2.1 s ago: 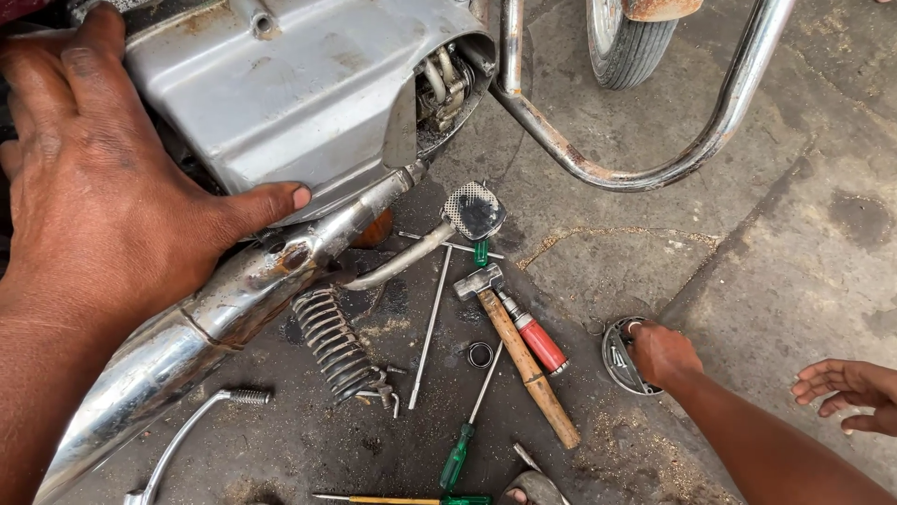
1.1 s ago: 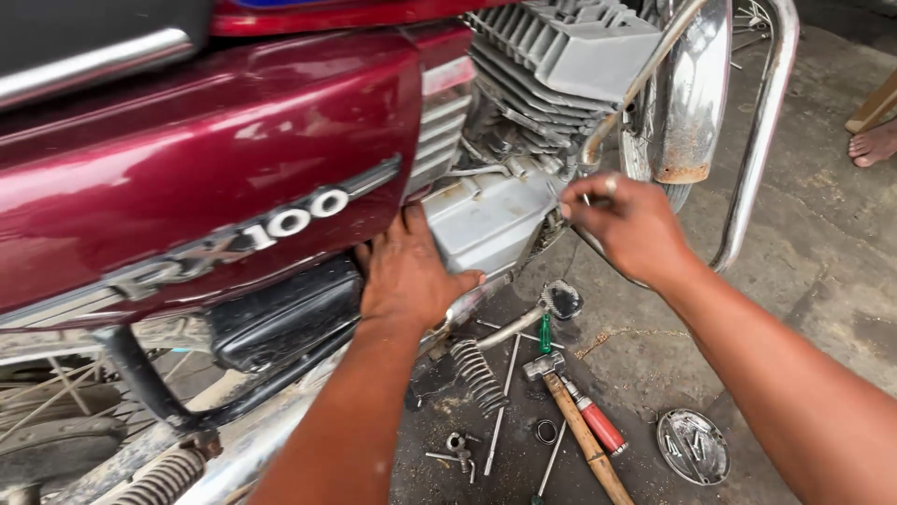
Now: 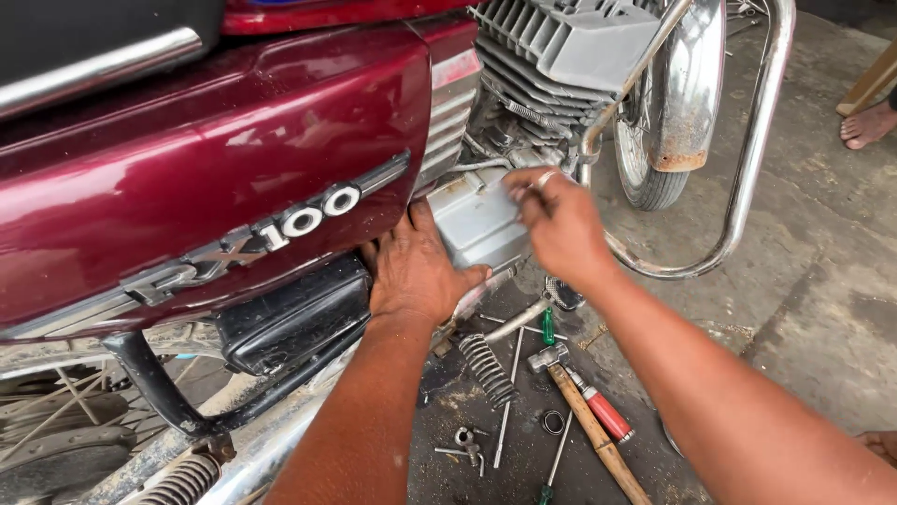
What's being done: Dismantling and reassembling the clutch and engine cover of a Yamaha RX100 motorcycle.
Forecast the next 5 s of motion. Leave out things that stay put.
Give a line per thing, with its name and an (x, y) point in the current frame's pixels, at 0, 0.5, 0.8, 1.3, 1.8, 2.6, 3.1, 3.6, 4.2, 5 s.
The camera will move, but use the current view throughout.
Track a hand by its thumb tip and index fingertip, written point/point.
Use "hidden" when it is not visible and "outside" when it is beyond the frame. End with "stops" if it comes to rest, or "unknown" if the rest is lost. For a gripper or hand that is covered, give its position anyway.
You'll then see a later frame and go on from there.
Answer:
single steel bolt: (512, 183) (491, 195) (482, 188) hidden hidden hidden hidden hidden (694, 355) hidden
left hand: (488, 274)/(414, 193) (485, 273)/(411, 196) (484, 274)/(411, 196) (483, 272)/(408, 192) (484, 270)/(412, 194) (485, 274)/(414, 193) (478, 268)/(398, 179) (463, 263)/(421, 200) (479, 272)/(403, 184) (489, 286)/(434, 191)
right hand: (520, 193)/(512, 174) (501, 196)/(498, 186) (493, 193)/(490, 185) (483, 189)/(489, 180) (487, 201)/(499, 195) (518, 202)/(527, 194) (709, 404)/(707, 400) (697, 397)/(702, 387) (693, 366)/(698, 362) (413, 324)/(419, 330)

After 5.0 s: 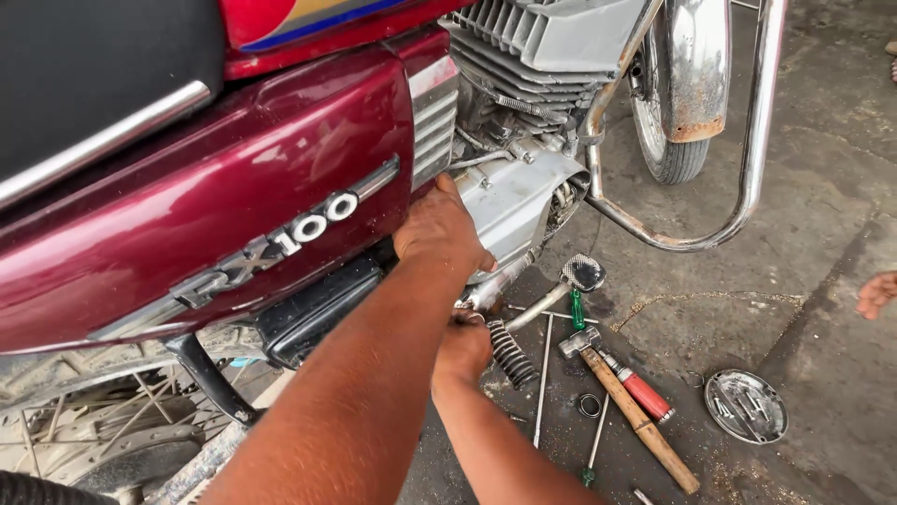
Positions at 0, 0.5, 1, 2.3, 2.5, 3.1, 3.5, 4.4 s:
left hand: (495, 270)/(437, 190) (495, 269)/(437, 190) (490, 269)/(432, 186) (493, 265)/(432, 178) (492, 263)/(433, 180) (490, 269)/(427, 182) (492, 267)/(420, 170) (500, 264)/(430, 179)
right hand: (433, 312)/(440, 318) (414, 298)/(425, 307) (419, 300)/(422, 299) (442, 322)/(421, 316) (441, 322)/(419, 317) (448, 390)/(451, 369) (602, 341)/(609, 317) (636, 299)/(646, 268)

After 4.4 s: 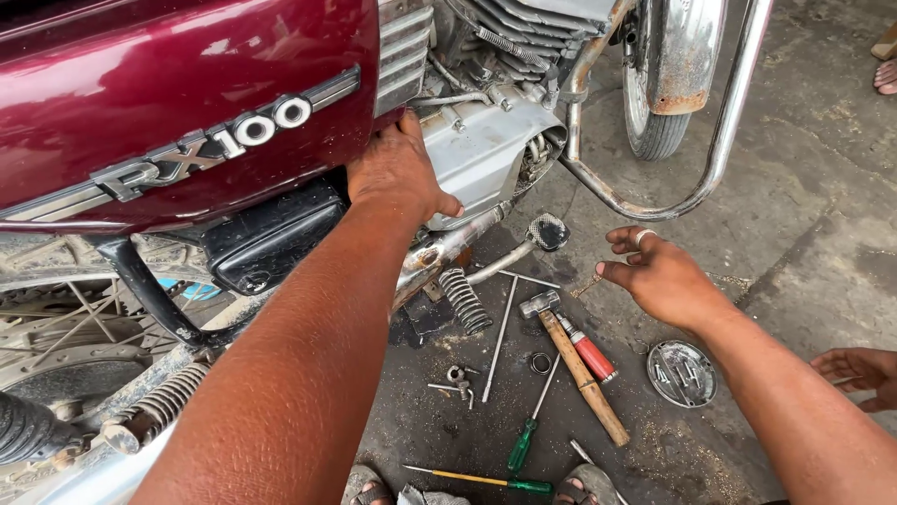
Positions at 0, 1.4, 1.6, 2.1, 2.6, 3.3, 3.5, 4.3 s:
handful of steel cover bolts: hidden hidden hidden hidden (569, 189) (519, 225) (512, 234) (510, 232)
left hand: (465, 219)/(401, 119) (451, 223)/(392, 111) (450, 224)/(390, 106) (455, 228)/(391, 112) (461, 219)/(395, 101) (457, 258)/(442, 242) (411, 247)/(416, 247) (407, 251)/(415, 260)
right hand: (599, 271)/(614, 241) (521, 136)/(520, 128) (515, 132)/(512, 139) (453, 147)/(472, 136) (575, 176)/(569, 174) (507, 191)/(509, 199) (504, 195)/(501, 198) (495, 198)/(494, 197)

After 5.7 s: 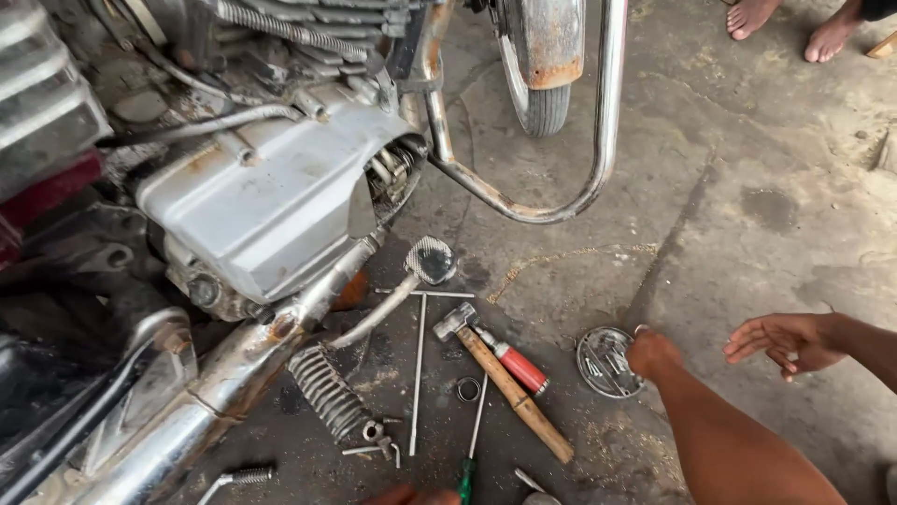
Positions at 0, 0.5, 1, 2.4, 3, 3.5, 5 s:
silver engine clutch cover: (273, 203) (273, 203) (273, 203) (273, 203) (273, 203) (273, 203) (274, 227)
left hand: (414, 504)/(424, 461) outside/(401, 418) outside/(343, 444) outside/(305, 486) outside/(272, 477) outside/(270, 470) (255, 334)/(188, 345)
right hand: (634, 345)/(632, 335) (532, 264)/(543, 251) (406, 218)/(407, 182) (401, 202)/(407, 191) (405, 197)/(413, 189) (481, 297)/(488, 291) (391, 175)/(405, 126)

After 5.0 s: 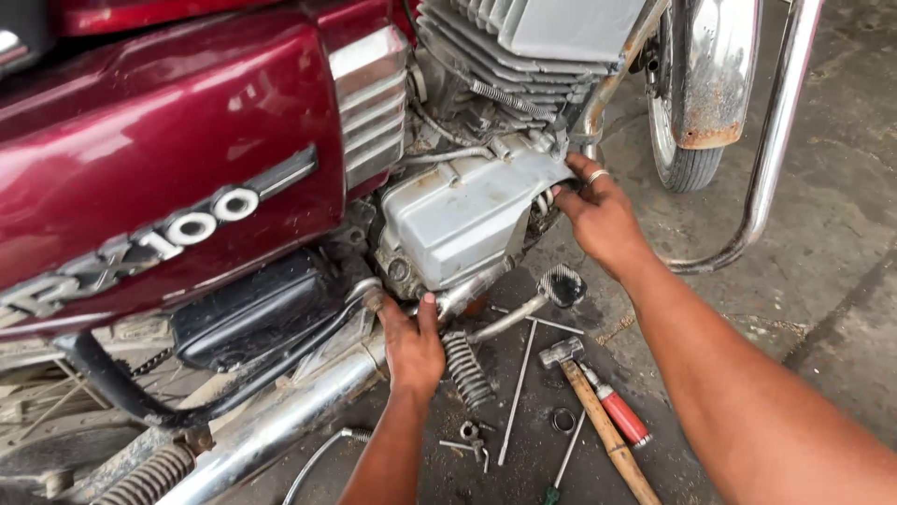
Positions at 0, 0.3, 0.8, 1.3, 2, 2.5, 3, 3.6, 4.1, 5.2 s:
silver engine clutch cover: (462, 217) (462, 213) (455, 218) (459, 222) (464, 221) (467, 224) (468, 226) (463, 228) (461, 234) (474, 242)
left hand: (431, 294)/(378, 294) (434, 297)/(379, 288) (430, 298)/(376, 286) (430, 299)/(377, 292) (427, 301)/(377, 300) (422, 302)/(370, 288) (422, 303)/(374, 289) (412, 304)/(371, 290) (415, 308)/(371, 293) (421, 331)/(376, 309)
right hand: (558, 192)/(575, 154) (562, 179)/(559, 154) (563, 181)/(556, 158) (560, 183)/(556, 163) (562, 183)/(553, 162) (556, 186)/(549, 164) (560, 186)/(553, 162) (558, 192)/(548, 164) (568, 193)/(554, 167) (597, 177)/(590, 146)

